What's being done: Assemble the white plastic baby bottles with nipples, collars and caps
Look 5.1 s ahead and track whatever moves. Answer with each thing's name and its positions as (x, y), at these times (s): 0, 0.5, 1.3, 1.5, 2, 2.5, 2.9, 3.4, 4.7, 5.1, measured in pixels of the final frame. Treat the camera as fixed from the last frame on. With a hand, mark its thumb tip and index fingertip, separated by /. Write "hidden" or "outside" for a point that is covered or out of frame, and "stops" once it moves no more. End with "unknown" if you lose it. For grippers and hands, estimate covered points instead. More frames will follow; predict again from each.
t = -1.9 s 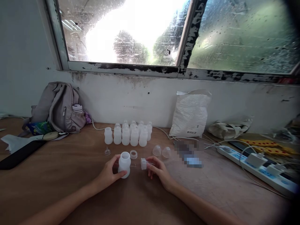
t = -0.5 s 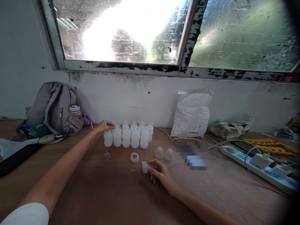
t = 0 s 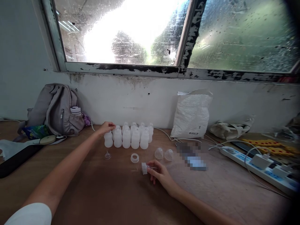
white screw collar ring: (144, 168) (143, 170) (143, 174) (143, 174) (143, 175) (142, 174) (143, 176) (143, 179) (140, 179) (138, 181)
clear silicone nipple: (150, 168) (149, 170) (147, 173) (147, 174) (147, 174) (147, 173) (146, 176) hidden hidden hidden
left hand: (116, 127)/(116, 127) (105, 121)/(103, 118) (144, 179)/(144, 168) (144, 179)/(144, 169) (144, 180)/(145, 169) (144, 180)/(144, 168) (143, 182)/(144, 170) (146, 185)/(145, 172) (139, 169)/(141, 176) (137, 171)/(140, 180)
right hand: (147, 168)/(148, 166) (147, 170)/(146, 167) (146, 178)/(145, 170) (147, 178)/(145, 170) (147, 177)/(146, 171) (146, 176)/(146, 172) (146, 175)/(147, 173) (145, 179)/(147, 178) (146, 183)/(145, 178) (140, 182)/(144, 183)

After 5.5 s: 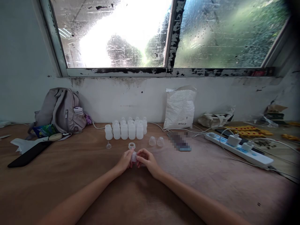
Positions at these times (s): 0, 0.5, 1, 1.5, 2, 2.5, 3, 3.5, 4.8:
white screw collar ring: (134, 157) (135, 152) (142, 149) (140, 146) (138, 146) stops
clear silicone nipple: hidden (139, 153) (130, 154) (118, 145) (113, 145) stops
left hand: (133, 148)/(136, 157) (136, 153)/(136, 147) (133, 157)/(134, 152) (119, 147)/(120, 144) (117, 146)/(116, 143) (114, 146)/(115, 140) (109, 145)/(108, 140) (114, 148)/(112, 143) (110, 141)/(110, 139)
right hand: (137, 157)/(138, 156) (139, 156)/(140, 150) (142, 152)/(141, 144) (140, 148)/(138, 143) (140, 149)/(137, 147) stops

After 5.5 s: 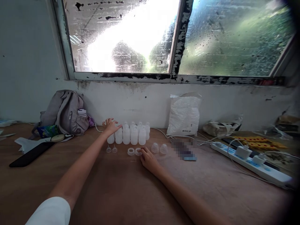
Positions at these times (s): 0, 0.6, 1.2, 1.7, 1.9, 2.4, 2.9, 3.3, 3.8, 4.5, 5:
white plastic baby bottle: (119, 136) (131, 142) (137, 164) (136, 153) (139, 164) (136, 152) (135, 156) (134, 156) stops
clear dome bottle cap: (118, 126) (124, 124) (135, 143) (131, 139) (133, 144) (131, 140) (128, 138) (128, 134) (141, 135) (167, 151) (173, 152)
white screw collar ring: (118, 129) (127, 130) (135, 151) (135, 152) (135, 152) (134, 146) (132, 150) (134, 149) stops
left hand: (121, 125)/(118, 124) (129, 121)/(127, 123) (141, 139)/(140, 136) (138, 138)/(135, 137) (138, 139)/(137, 137) (136, 137)/(134, 137) (130, 132)/(129, 132) (126, 128)/(127, 126) (139, 132)/(140, 127) (136, 156)/(136, 147) (134, 157)/(135, 149)
right hand: (142, 155)/(138, 152) (141, 142)/(135, 144) (132, 159)/(130, 158) unknown

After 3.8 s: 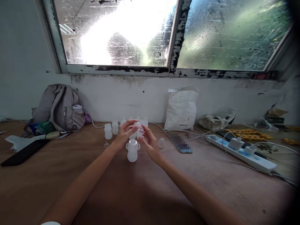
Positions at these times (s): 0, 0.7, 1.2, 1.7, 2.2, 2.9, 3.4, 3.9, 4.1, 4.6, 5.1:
white plastic baby bottle: (133, 153) (132, 154) (132, 153) (134, 153) (137, 155) (141, 167) (142, 160) (136, 154) (136, 155) (136, 155) (132, 149)
clear dome bottle cap: (139, 130) (165, 145) (171, 145) (170, 145) hidden hidden hidden hidden hidden hidden (166, 143)
white screw collar ring: (133, 144) (132, 144) (133, 144) (135, 143) (137, 145) (143, 147) (143, 141) (137, 144) (138, 142) (139, 141) (140, 136)
clear silicone nipple: (133, 141) (133, 140) (133, 140) (135, 140) (137, 141) (143, 139) (145, 132) (138, 137) (139, 135) (141, 136) (143, 131)
left hand: (138, 127)/(139, 122) (134, 151)/(135, 142) (133, 152)/(133, 144) (134, 151)/(134, 146) (142, 159)/(140, 148) (148, 168)/(148, 162) (145, 160)/(150, 156) (142, 153)/(140, 149) (140, 153)/(142, 151) (142, 154)/(142, 151) (136, 140)/(140, 139)
right hand: (140, 137)/(141, 126) (163, 148)/(166, 143) (170, 149)/(172, 143) (170, 147)/(170, 140) (155, 143)/(155, 137) (135, 151)/(136, 147) (149, 141)/(140, 139) (134, 141)/(142, 143) (135, 139)/(137, 141) (134, 133)/(140, 137) (142, 134)/(140, 132)

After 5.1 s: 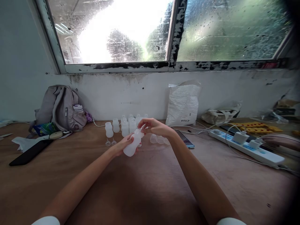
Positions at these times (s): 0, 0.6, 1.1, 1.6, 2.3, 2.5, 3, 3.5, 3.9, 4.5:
white plastic baby bottle: (132, 146) (131, 147) (137, 152) (133, 148) (116, 130) stops
white screw collar ring: (139, 134) (139, 136) (140, 134) (145, 132) (139, 139) (138, 140) (139, 143) (137, 146) (132, 146) (135, 151)
clear silicone nipple: (142, 129) (142, 132) (143, 130) (147, 128) (140, 135) (140, 136) (140, 139) (138, 141) (136, 143) (139, 151)
left hand: (135, 137)/(140, 136) (137, 141)/(141, 140) (137, 149)/(141, 141) (133, 144)/(132, 143) (118, 125)/(118, 125) (118, 127)/(118, 127) (116, 127)/(117, 126) (117, 126)/(117, 125) (124, 128)/(125, 126) (140, 156)/(137, 145)
right hand: (141, 132)/(139, 129) (139, 135)/(140, 135) (144, 134)/(140, 132) (147, 133)/(143, 131) (142, 138)/(139, 136) (141, 139)/(139, 137) (140, 143)/(137, 140) (139, 146)/(136, 143) (136, 146)/(133, 143) (139, 151)/(139, 149)

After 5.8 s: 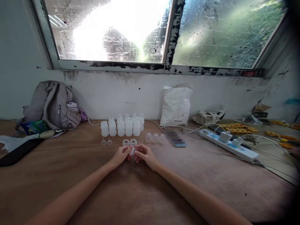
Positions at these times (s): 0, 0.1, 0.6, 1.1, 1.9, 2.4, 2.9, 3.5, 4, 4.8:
white screw collar ring: (132, 151) (132, 151) (132, 151) (130, 148) (141, 143) stops
clear silicone nipple: (135, 151) (134, 151) (134, 150) (134, 149) (127, 148) (115, 141) stops
left hand: (133, 146)/(133, 152) (133, 146)/(133, 154) (132, 145)/(132, 156) (135, 153)/(132, 144) (130, 151)/(130, 148) (118, 141)/(118, 136) (118, 142)/(118, 137) (117, 142)/(117, 138) (118, 135)/(120, 132) (124, 115)/(122, 115)
right hand: (135, 152)/(136, 149) (134, 152)/(136, 151) (132, 151)/(136, 152) (135, 150)/(137, 149) (140, 146)/(141, 141) (145, 145)/(141, 144) (144, 146)/(140, 143) (144, 146)/(140, 143) (144, 146)/(140, 142) (146, 144)/(143, 143)

